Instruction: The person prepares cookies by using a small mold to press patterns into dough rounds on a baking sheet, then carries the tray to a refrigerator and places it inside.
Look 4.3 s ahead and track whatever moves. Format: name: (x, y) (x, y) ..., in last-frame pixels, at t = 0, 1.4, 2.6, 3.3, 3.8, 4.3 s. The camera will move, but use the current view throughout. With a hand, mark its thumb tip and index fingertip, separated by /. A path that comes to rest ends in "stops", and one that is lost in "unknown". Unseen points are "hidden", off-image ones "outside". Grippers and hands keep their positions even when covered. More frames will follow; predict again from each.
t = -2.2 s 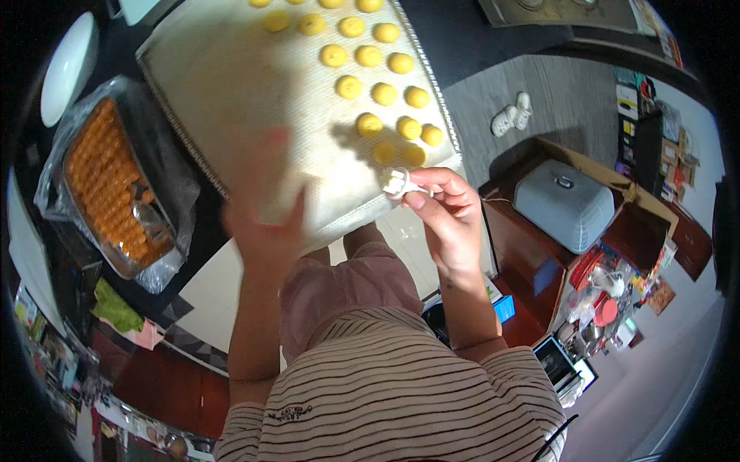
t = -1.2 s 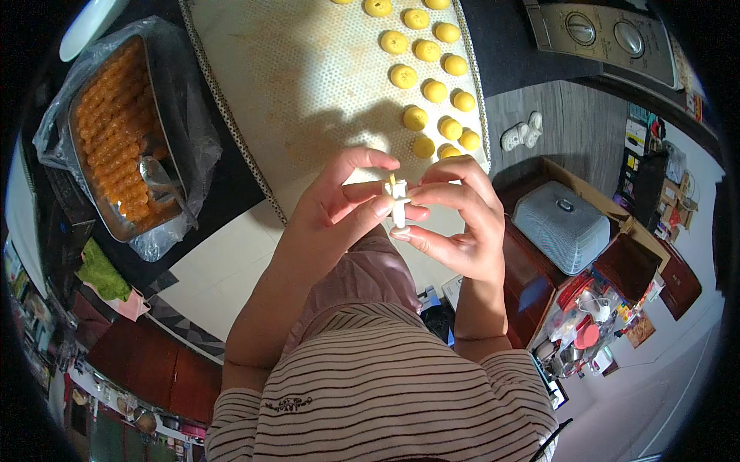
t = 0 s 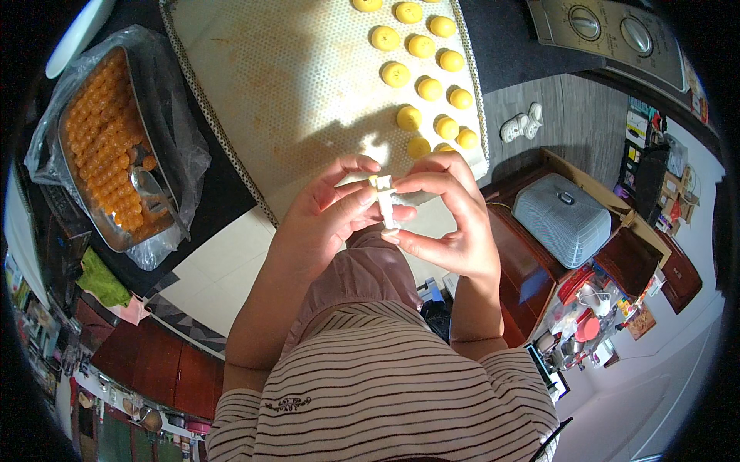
small white plunger cookie mold: (384, 198) (287, 171) (268, 157) stops
left hand: (365, 189)/(376, 166) (284, 169)/(288, 137) (255, 162)/(273, 125) stops
right hand: (394, 236)/(402, 185) (478, 78)/(473, 70) (393, 10)/outside (385, 6)/outside (391, 5)/outside (387, 4)/outside

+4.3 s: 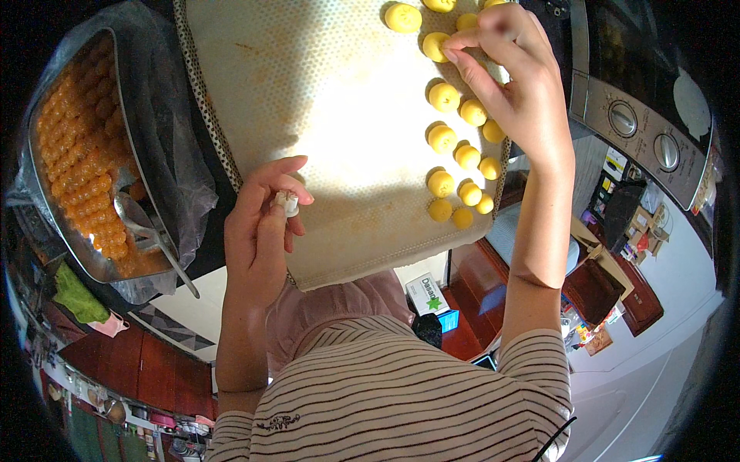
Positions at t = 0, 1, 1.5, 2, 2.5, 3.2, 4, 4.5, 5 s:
small white plunger cookie mold: (287, 204) (287, 204) (285, 204) (283, 205) (282, 206) (312, 207) (441, 262) (416, 276) (488, 229)
left hand: (274, 202)/(295, 161) (273, 206)/(294, 161) (272, 207)/(292, 163) (271, 207)/(290, 163) (269, 208)/(286, 164) (303, 201)/(301, 154) (417, 272)/(431, 225) (414, 274)/(417, 261) (315, 213)/(313, 180)
right hand: (460, 58)/(465, 42) (465, 86)/(448, 57) (487, 112)/(481, 101) (563, 132)/(562, 114) (471, 164)/(477, 154) (462, 213)/(474, 198) (465, 257)/(446, 249) (421, 285)/(421, 268) (489, 234)/(494, 223)

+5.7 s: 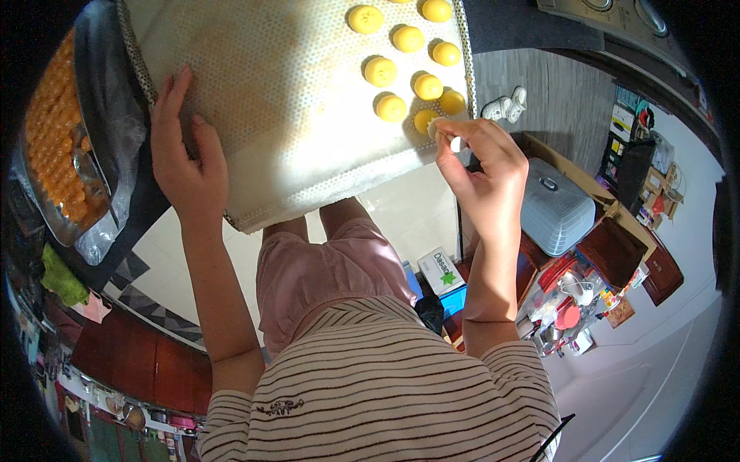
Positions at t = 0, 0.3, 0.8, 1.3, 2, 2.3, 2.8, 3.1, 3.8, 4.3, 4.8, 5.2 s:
small white plunger cookie mold: (445, 135) (441, 133) (447, 139) (508, 132) outside outside outside outside outside outside outside outside
left hand: (191, 118)/(186, 72) (192, 118)/(186, 72) (380, 192)/(394, 172) (352, 161)/(356, 139) (174, 66)/(161, 23) (175, 69)/(165, 26) (177, 72)/(169, 27) (177, 71)/(168, 27) outside outside outside outside
right hand: (441, 147)/(447, 128) (436, 147)/(442, 126) (446, 149)/(451, 133) (512, 139)/(516, 127) outside outside outside outside outside outside outside outside

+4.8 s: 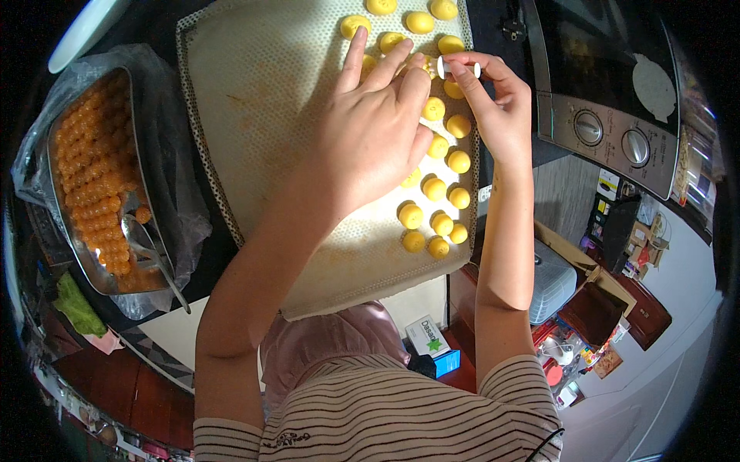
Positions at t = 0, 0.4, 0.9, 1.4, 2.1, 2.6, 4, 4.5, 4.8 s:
small white plunger cookie mold: (451, 68) (446, 72) (478, 59) (441, 15) (443, 17) (447, 26) (474, 47) (479, 51) (492, 79)
left hand: (407, 117)/(424, 69) (408, 116)/(424, 68) (407, 116)/(423, 72) (379, 53)/outside (425, 47)/outside (424, 45)/outside (456, 74)/outside (448, 70)/outside (431, 82)/outside
right hand: (452, 70)/(449, 60) (447, 74)/(448, 64) (493, 61)/(483, 51) (450, 7)/(446, 6) (446, 14)/(446, 13) (457, 29)/(448, 21) (477, 46)/(475, 41) (491, 55)/(482, 45) (502, 79)/(493, 73)

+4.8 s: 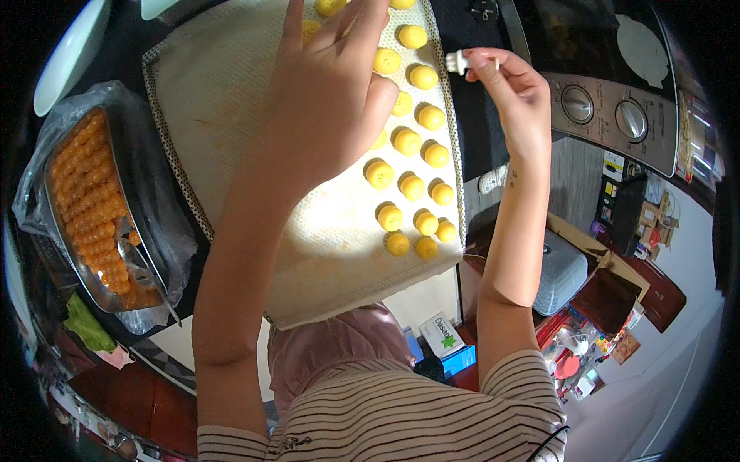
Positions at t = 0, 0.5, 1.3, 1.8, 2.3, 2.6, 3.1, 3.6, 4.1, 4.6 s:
small white plunger cookie mold: (465, 62) (443, 74) (451, 80) (451, 79) (451, 77) (453, 75) (481, 89) (486, 141) (396, 288) (362, 292)
left hand: (387, 75)/outside (411, 112)/(438, 32) (412, 113)/(441, 41) (414, 117)/(444, 41) (416, 115)/(447, 40) (415, 115)/(447, 43) (414, 108)/(434, 34) (464, 168)/(479, 128) (372, 284)/(382, 254) (348, 287)/(342, 247)
right hand: (475, 61)/(466, 56) (438, 78)/(439, 72) (450, 79)/(448, 72) (454, 78)/(448, 73) (459, 73)/(450, 69) (463, 69)/(452, 67) (500, 89)/(486, 81) (507, 135)/(489, 127) (406, 318)/(393, 264) (375, 316)/(368, 286)

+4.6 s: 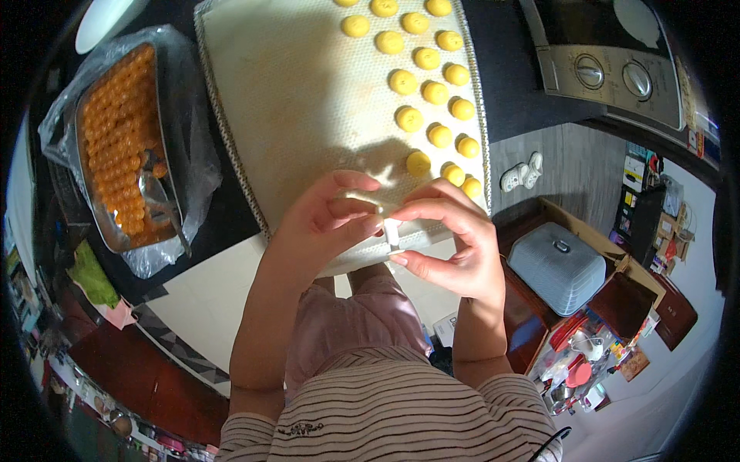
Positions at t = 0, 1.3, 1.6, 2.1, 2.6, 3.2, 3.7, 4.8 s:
small white plunger cookie mold: (390, 230) (380, 226) (377, 224) (419, 192) (489, 80) (480, 73) (479, 72) (486, 76)
left hand: (376, 224)/(371, 187) (355, 213)/(366, 193) (359, 212)/(358, 196) (361, 191)/(361, 189) (282, 169)/(284, 173) (281, 167)/(282, 160) (283, 163)/(284, 155) (465, 105)/(461, 16)
right hand: (400, 258)/(397, 219) (386, 262)/(393, 215) (385, 250)/(387, 225) (427, 209)/(436, 192) (494, 82)/(491, 77) (480, 74)/(479, 69) stops

